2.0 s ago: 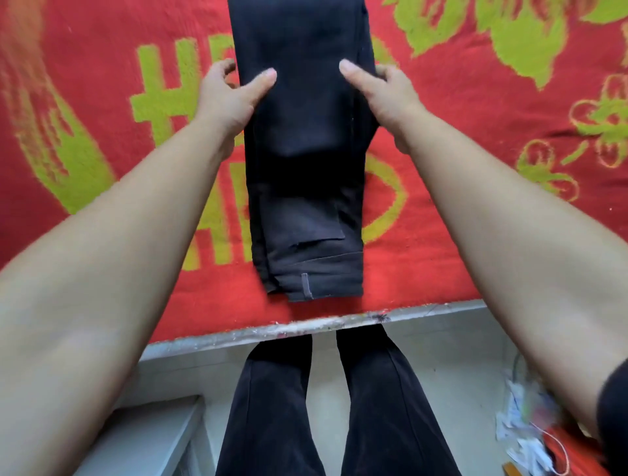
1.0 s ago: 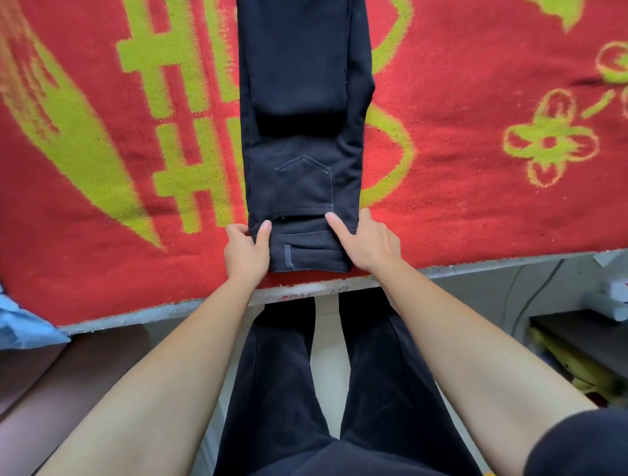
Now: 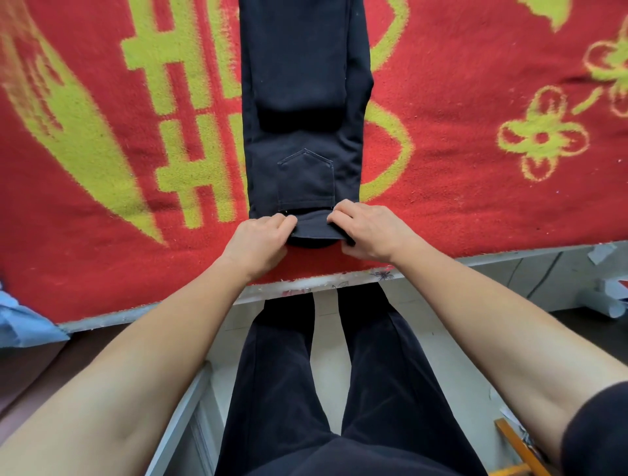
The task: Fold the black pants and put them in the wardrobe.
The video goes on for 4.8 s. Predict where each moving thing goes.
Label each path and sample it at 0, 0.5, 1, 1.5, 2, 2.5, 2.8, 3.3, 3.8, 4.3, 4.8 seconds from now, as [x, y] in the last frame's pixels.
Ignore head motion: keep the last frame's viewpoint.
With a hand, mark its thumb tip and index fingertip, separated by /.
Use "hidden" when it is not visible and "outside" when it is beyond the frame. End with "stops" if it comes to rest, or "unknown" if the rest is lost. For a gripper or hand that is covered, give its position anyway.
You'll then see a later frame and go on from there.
black pants: [304, 118] [302, 45] [305, 31] [304, 31] [301, 51] [303, 67] [312, 83] outside hidden outside outside
left hand: [272, 247]/[282, 229] [257, 30]/outside outside [290, 9]/outside outside [276, 25]/outside [258, 62]/[264, 41] unknown
right hand: [349, 241]/[336, 220] [364, 45]/[363, 21] outside outside outside [326, 16]/outside [361, 45]/[349, 18] unknown

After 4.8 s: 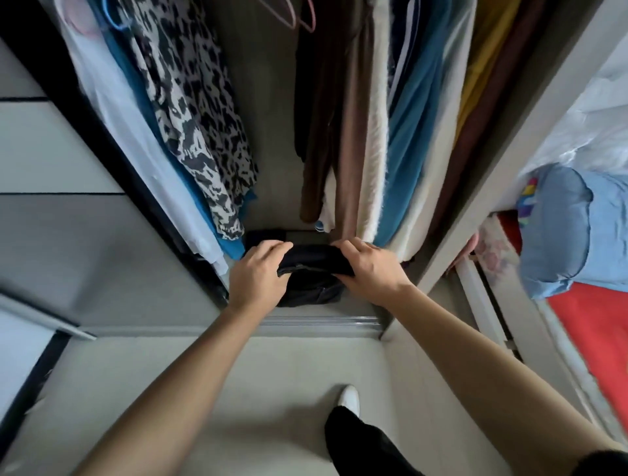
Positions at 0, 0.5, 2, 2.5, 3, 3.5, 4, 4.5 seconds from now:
black pants: [312, 274] [279, 267] [302, 296] [301, 295] [296, 271] [263, 241] stops
left hand: [285, 280]/[287, 249] [259, 267]/[260, 245] [290, 276]/[282, 275] [290, 295]/[282, 290] [284, 276]/[277, 269] [255, 245]/[249, 236] [263, 264]/[260, 256] [274, 259]/[271, 245]
right hand: [333, 273]/[333, 244] [293, 264]/[293, 247] [311, 280]/[323, 281] [308, 296]/[319, 293] [304, 280]/[313, 270] [273, 248]/[278, 240] [290, 263]/[297, 253] [297, 249]/[303, 235]

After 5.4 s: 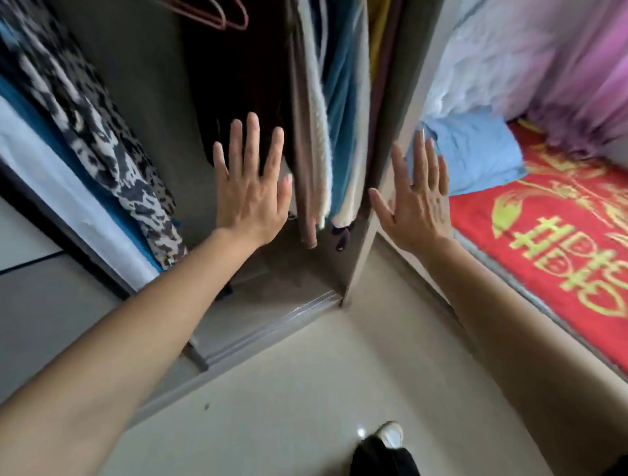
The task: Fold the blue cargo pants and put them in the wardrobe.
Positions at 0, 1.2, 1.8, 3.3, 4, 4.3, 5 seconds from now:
left hand: [287, 173]/[273, 127] outside outside outside outside outside outside
right hand: [374, 188]/[397, 145] outside outside outside outside outside outside

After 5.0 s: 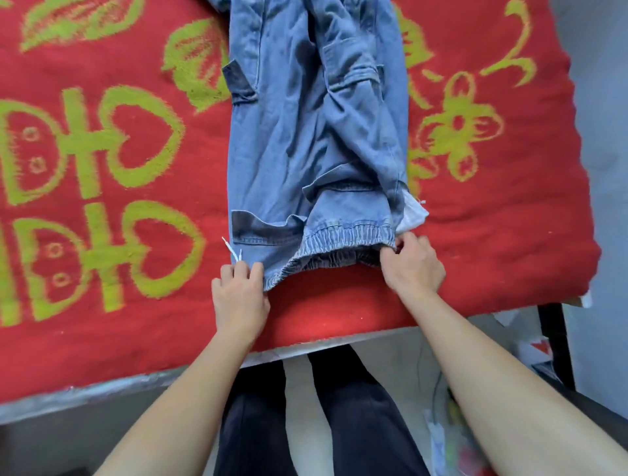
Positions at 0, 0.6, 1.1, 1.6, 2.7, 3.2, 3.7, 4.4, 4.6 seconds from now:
blue cargo pants: [314, 108] [313, 93] hidden hidden hidden hidden hidden hidden hidden
left hand: [252, 307]/[252, 286] [235, 289]/[231, 252] unknown
right hand: [391, 245]/[396, 243] [401, 255]/[397, 241] unknown

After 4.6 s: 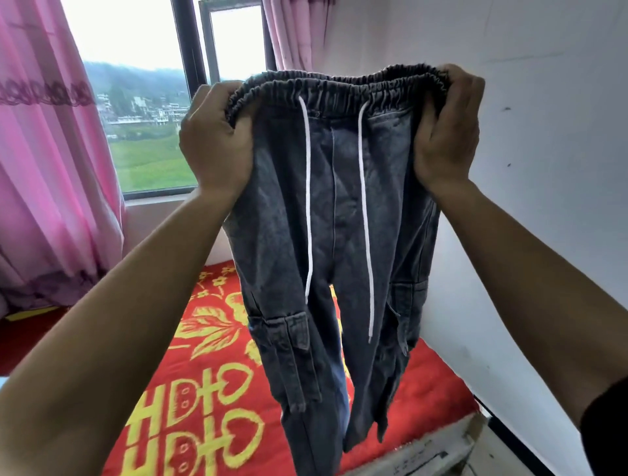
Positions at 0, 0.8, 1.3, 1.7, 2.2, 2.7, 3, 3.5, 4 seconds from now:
blue cargo pants: [332, 270] [316, 298] [315, 325] [310, 334] [310, 346] [314, 362] [314, 362] [314, 362] [302, 376]
left hand: [251, 95]/[245, 93] [270, 176]/[262, 171] [281, 251]/[274, 253] [275, 269]/[272, 273] [285, 283]/[275, 272] [290, 369]/[282, 360] [289, 383]/[279, 374] [254, 436]/[230, 442] outside
right hand: [435, 92]/[442, 75] [363, 173]/[365, 166] [339, 242]/[338, 239] [333, 262]/[332, 260] [323, 273]/[325, 264] [333, 361]/[340, 348] [343, 381]/[354, 369] [310, 431]/[321, 425] outside

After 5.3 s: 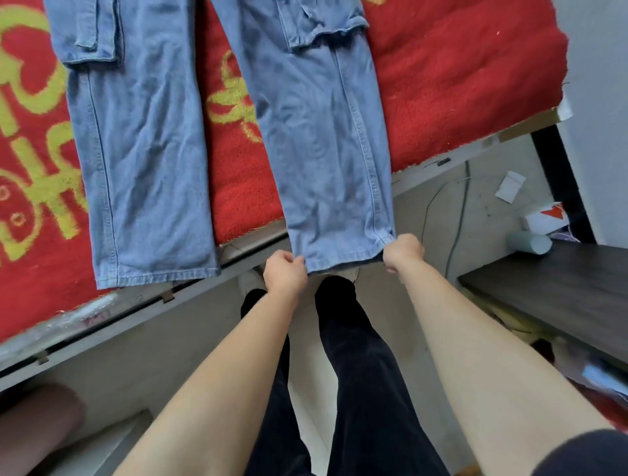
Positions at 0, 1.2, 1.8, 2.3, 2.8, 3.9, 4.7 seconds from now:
blue cargo pants: [226, 49] [253, 76] [258, 80] [261, 112] [207, 20] [218, 42] [201, 68]
left hand: [299, 255]/[298, 261] [279, 262]/[280, 266] [303, 246]/[300, 246] [358, 195]/[353, 197] [279, 208]/[290, 212] [95, 259]/[102, 259] [103, 246]/[87, 249]
right hand: [392, 250]/[394, 246] [369, 183]/[370, 192] [377, 128]/[378, 124] [364, 103]/[370, 112] [272, 54]/[270, 58] [104, 126]/[99, 128] [145, 171]/[165, 169]

